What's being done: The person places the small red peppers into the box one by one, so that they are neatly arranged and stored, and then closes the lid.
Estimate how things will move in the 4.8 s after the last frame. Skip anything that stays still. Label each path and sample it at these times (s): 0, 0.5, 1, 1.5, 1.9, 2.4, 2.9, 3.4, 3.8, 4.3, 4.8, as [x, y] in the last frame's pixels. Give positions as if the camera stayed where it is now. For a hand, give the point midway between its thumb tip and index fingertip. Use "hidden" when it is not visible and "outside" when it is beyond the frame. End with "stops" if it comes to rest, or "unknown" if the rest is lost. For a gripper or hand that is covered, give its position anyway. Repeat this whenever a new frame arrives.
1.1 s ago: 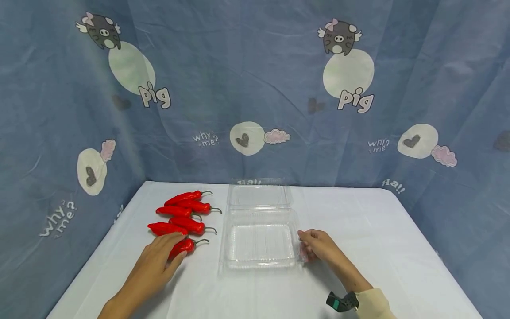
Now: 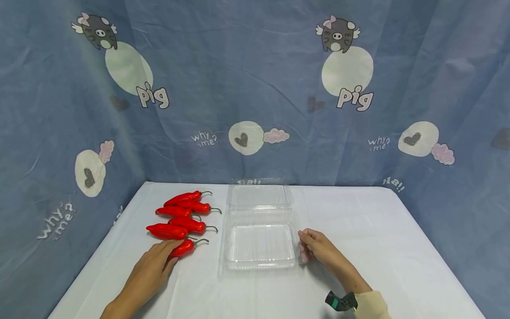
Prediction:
small red pepper: [178, 251] [178, 250] [190, 239] [203, 237] [213, 234] [232, 229] [246, 224] [254, 222] [259, 220] stops
left hand: [175, 251] [173, 250] [185, 241] [198, 238] [208, 235] [227, 229] [239, 224] [248, 223] [254, 220] stops

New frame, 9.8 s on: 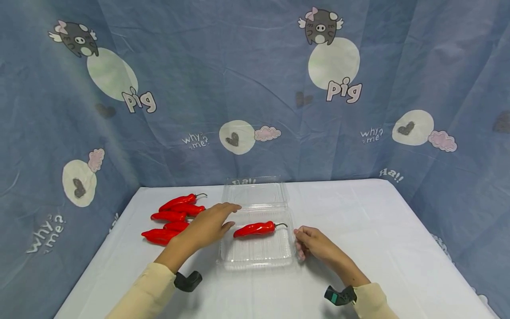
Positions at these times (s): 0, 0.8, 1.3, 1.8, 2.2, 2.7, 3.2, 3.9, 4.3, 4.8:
small red pepper: [178, 226] [178, 226] [178, 226] [178, 226] [178, 226] [178, 226] [168, 220] stops
left hand: [230, 218] [217, 218] [211, 219] [204, 223] [198, 224] [193, 229] [184, 233] stops

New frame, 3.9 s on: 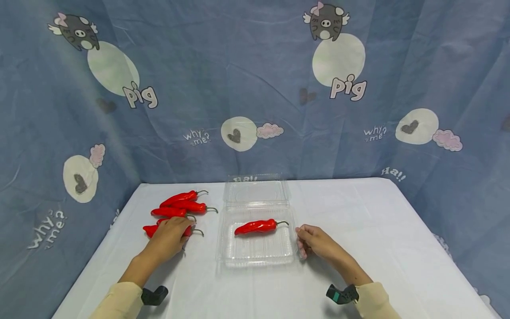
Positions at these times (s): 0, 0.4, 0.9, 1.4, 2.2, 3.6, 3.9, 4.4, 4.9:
small red pepper: [175, 228] [176, 227] [174, 226] [175, 223] [188, 218] [213, 222] [224, 224] [240, 227] [251, 231]
left hand: [185, 231] [185, 232] [183, 230] [183, 226] [193, 221] [219, 223] [229, 226] [243, 228] [254, 231]

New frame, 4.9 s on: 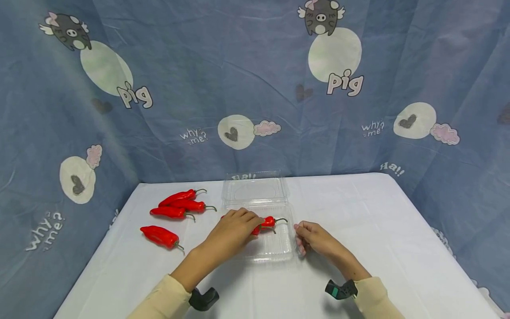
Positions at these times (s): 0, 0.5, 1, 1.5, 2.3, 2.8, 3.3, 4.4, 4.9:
small red pepper: [249, 229] [256, 232] [256, 233] [256, 235] [255, 238] [251, 238] stops
left hand: [252, 229] [261, 232] [261, 232] [263, 235] [260, 238] [252, 237] [229, 230] [178, 229] [163, 236]

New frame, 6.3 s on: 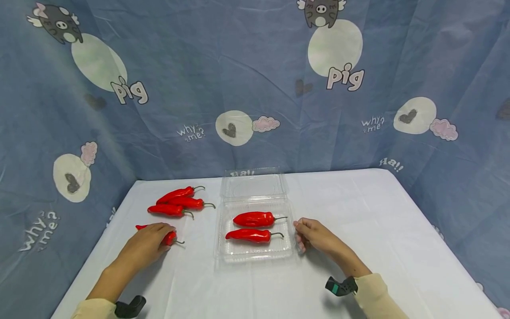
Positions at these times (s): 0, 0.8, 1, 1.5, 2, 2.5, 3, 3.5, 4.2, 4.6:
small red pepper: [159, 233] [157, 234] [157, 234] [158, 234] [164, 232] [168, 231] [174, 230] [181, 229] [198, 231] [207, 231]
left hand: [166, 241] [165, 239] [165, 238] [166, 237] [171, 235] [175, 234] [180, 233] [188, 231] [203, 233] [213, 233]

